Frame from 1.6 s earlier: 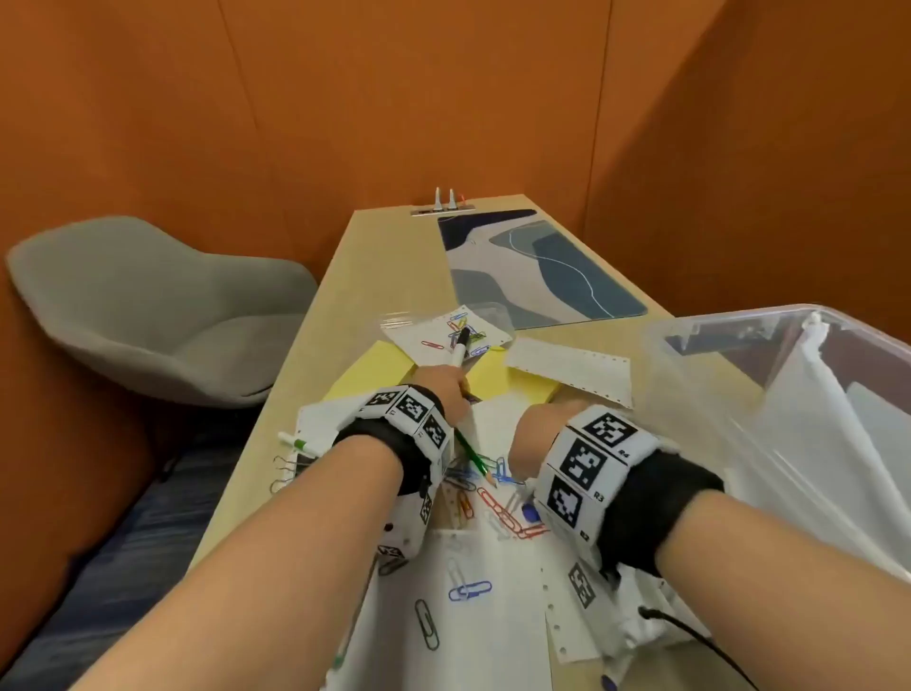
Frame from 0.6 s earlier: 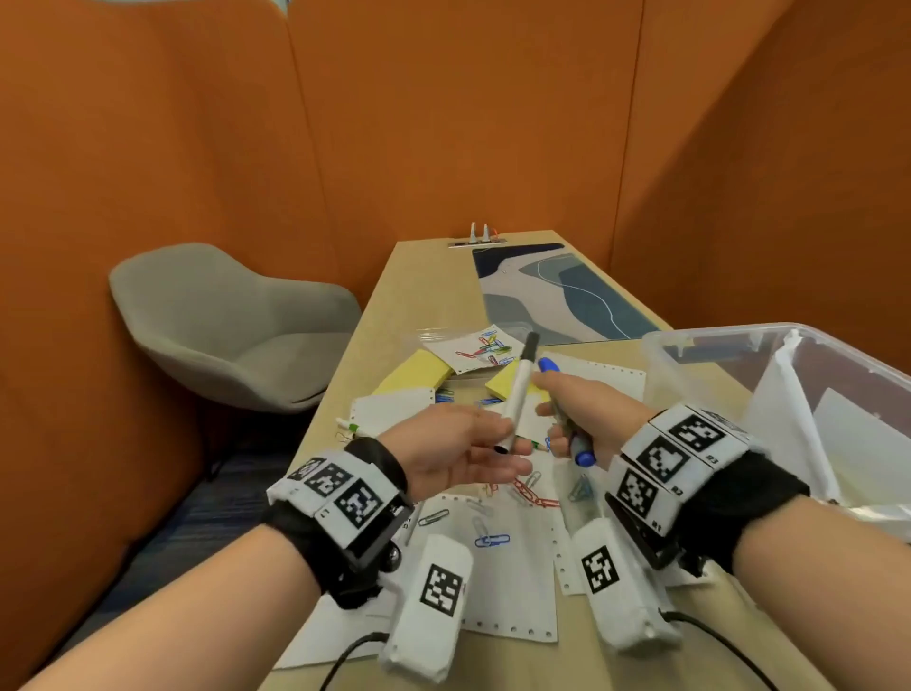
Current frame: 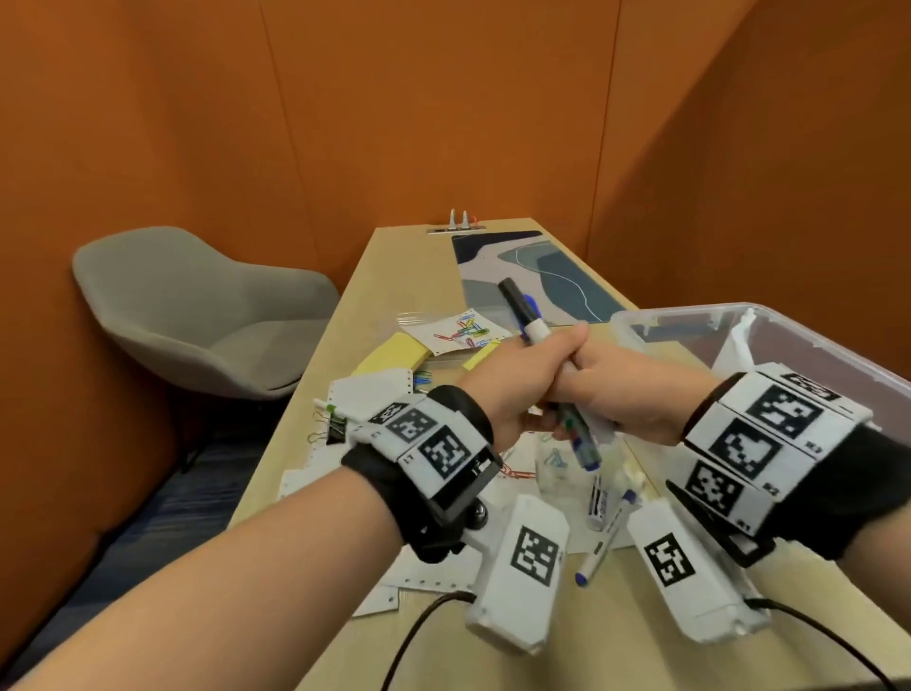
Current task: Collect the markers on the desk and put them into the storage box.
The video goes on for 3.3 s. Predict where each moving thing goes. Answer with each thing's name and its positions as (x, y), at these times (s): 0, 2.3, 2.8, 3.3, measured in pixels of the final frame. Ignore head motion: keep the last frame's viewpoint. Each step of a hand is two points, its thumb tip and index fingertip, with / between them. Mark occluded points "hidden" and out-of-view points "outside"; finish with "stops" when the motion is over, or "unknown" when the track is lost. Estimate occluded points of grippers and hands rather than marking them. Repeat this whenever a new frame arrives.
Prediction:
white marker with black cap: (535, 329) hidden hidden (732, 456)
thick grey marker with blue cap: (565, 406) hidden hidden (677, 471)
whiteboard marker with printed label: (596, 499) hidden hidden (707, 461)

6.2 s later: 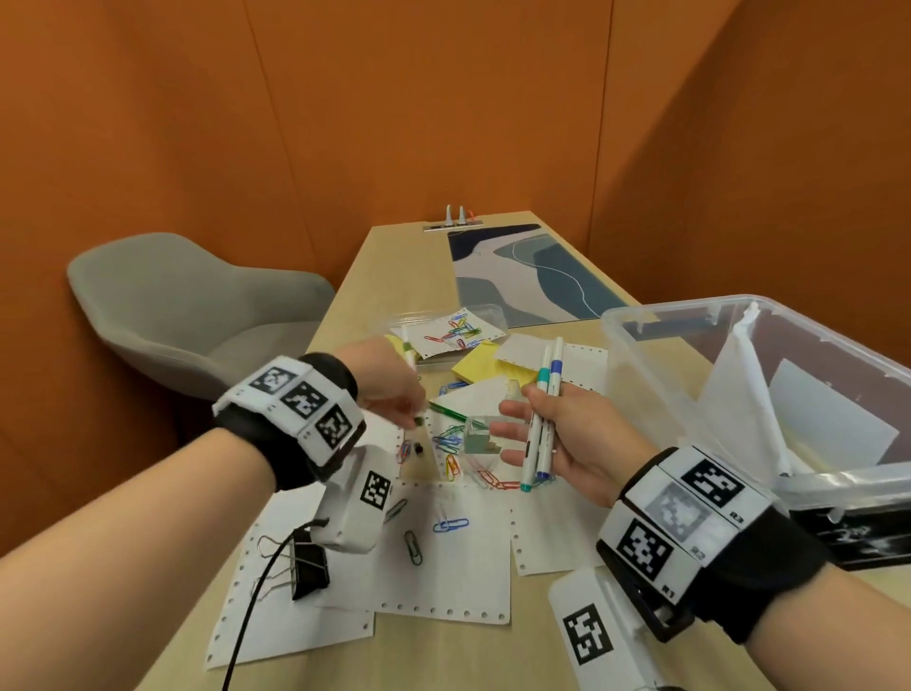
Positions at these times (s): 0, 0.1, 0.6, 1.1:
thin white marker with blue band: (549, 409) (545, 404) (570, 405) (576, 416)
thin white marker with teal band: (537, 417) (529, 414) (558, 415) (569, 420)
thin white marker with green band: (410, 359) (460, 377) (549, 404) (559, 405)
left hand: (422, 406)/(421, 395) (460, 414)/(460, 387) (435, 400)/(426, 409) (411, 389)/(409, 401)
right hand: (524, 385)/(513, 391) (522, 376)/(506, 382) (536, 390)/(525, 399) (548, 383)/(535, 388)

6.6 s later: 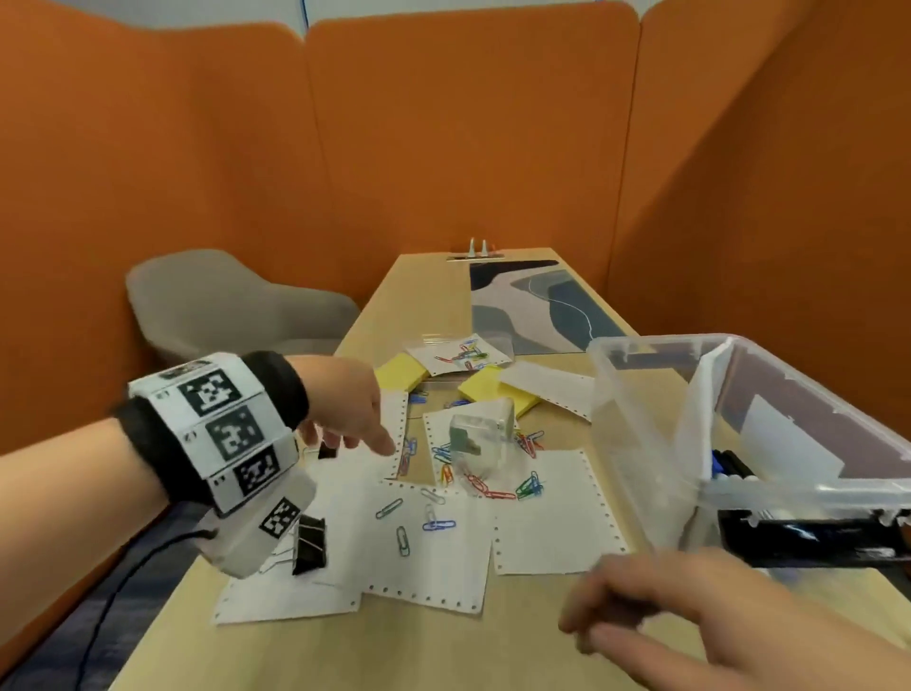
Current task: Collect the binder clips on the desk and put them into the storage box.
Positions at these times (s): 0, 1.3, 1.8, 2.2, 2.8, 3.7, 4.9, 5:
large black binder clip: (309, 546) (456, 467) (438, 445) (447, 492) (447, 455) (462, 443) (447, 476) (447, 478)
small black binder clip: (327, 449) (327, 449) (327, 449) (327, 449) (327, 449) (415, 424) (412, 422) (404, 423)

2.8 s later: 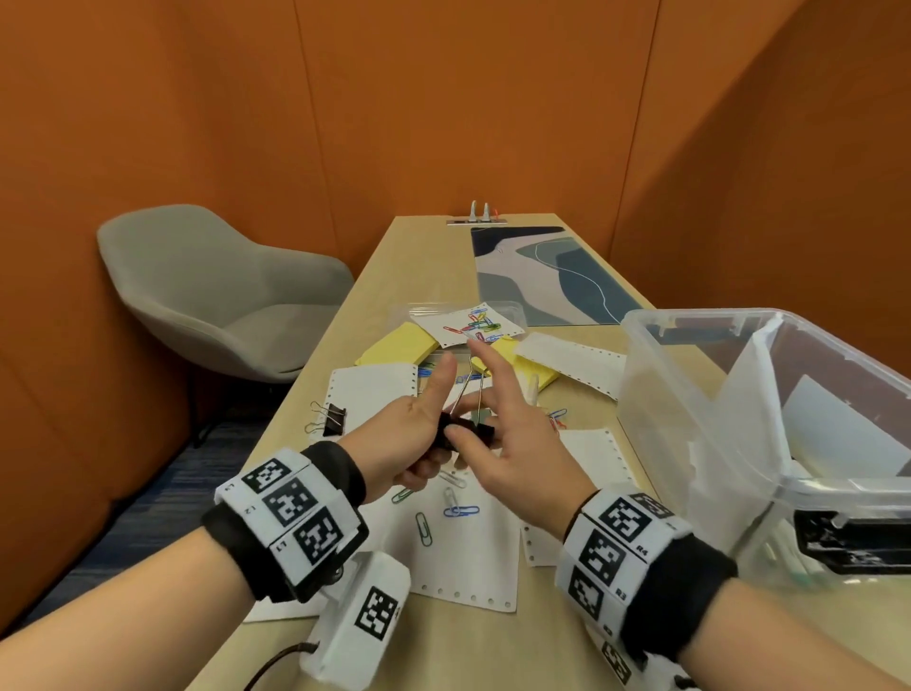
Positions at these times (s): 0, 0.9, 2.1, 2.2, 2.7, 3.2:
large black binder clip: (461, 432) (476, 419) (458, 452) (458, 454) (461, 457) (466, 439)
small black binder clip: (333, 420) (443, 404) (444, 403) (438, 405) (421, 400) (412, 422)
left hand: (461, 352)/(457, 442) (421, 400)/(446, 389) (473, 438)/(469, 413) (470, 445)/(458, 419) (474, 447)/(422, 408) (449, 379)/(447, 398)
right hand: (446, 421)/(458, 334) (441, 405)/(433, 410) (457, 418)/(446, 446) (457, 419)/(451, 445) (475, 415)/(443, 405) (472, 412)/(468, 353)

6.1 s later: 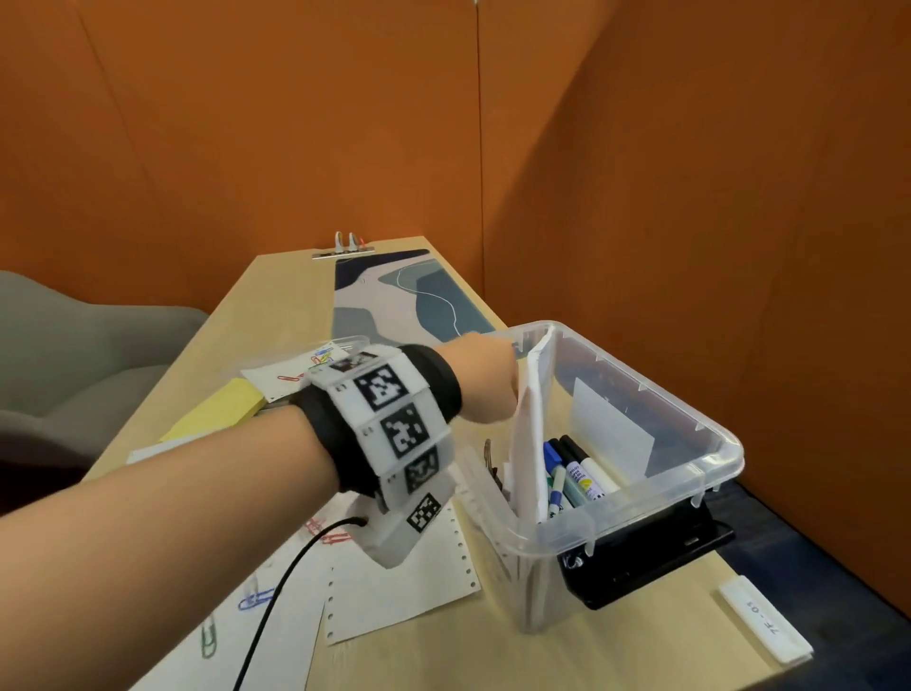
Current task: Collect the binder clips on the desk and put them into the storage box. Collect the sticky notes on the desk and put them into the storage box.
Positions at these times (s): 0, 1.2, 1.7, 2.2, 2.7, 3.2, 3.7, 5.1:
light yellow sticky note pad: (216, 409) (216, 409) (216, 409) (229, 411) (214, 406) (224, 396) (206, 385) (196, 319)
yellow sticky note pad with creased corner: (349, 401) (349, 401) (349, 401) (346, 397) (337, 407) (330, 392) (340, 405) (288, 350)
small clear plastic box: (275, 469) (275, 469) (275, 469) (275, 469) (275, 469) (257, 485) (258, 486) (276, 529)
small white perforated paper sheet: hidden (381, 390) (410, 392) stops
white perforated paper sheet: hidden (323, 470) (323, 470) (323, 470) (323, 470) (333, 473) (339, 488) (323, 516)

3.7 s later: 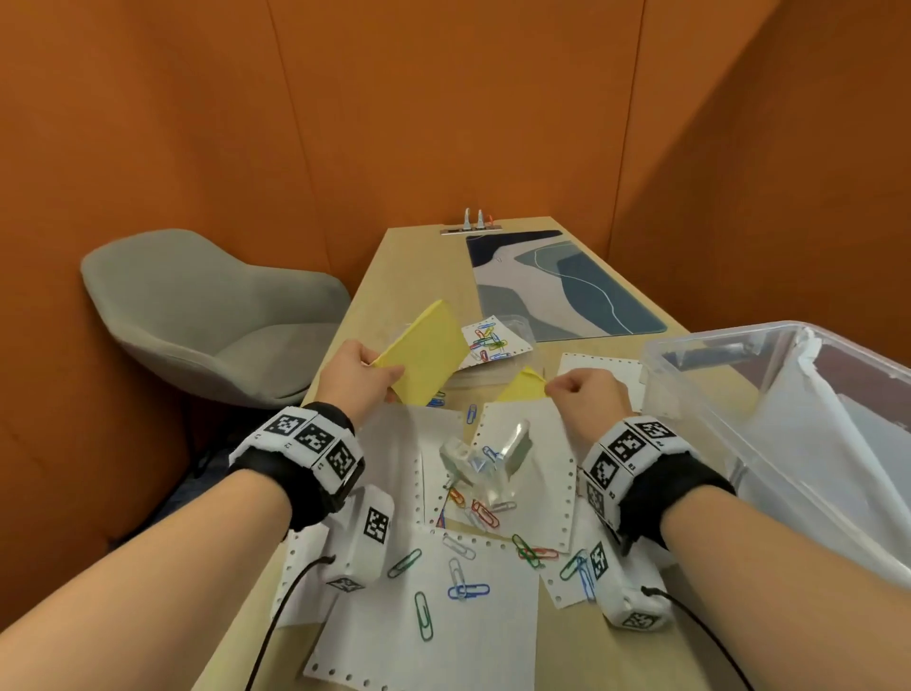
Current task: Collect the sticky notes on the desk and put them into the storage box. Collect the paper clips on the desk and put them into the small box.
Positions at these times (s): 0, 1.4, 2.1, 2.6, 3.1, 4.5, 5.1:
light yellow sticky note pad: (423, 352) (456, 288) (530, 270) (667, 219) hidden (714, 356) (714, 356)
yellow sticky note pad with creased corner: (524, 386) (510, 328) (549, 317) (678, 314) hidden (723, 398) (723, 398)
small clear plastic box: (485, 459) (501, 504) (501, 504) (501, 504) (501, 504) (501, 504) (516, 487)
white perforated paper sheet: (527, 470) (525, 497) stops
left hand: (398, 363)/(380, 365) (449, 345)/(462, 335) (569, 415)/(551, 359) (694, 285)/(683, 231) unknown
right hand: (561, 392)/(548, 387) (543, 298)/(535, 309) (591, 292)/(574, 274) (742, 320)/(700, 232) unknown

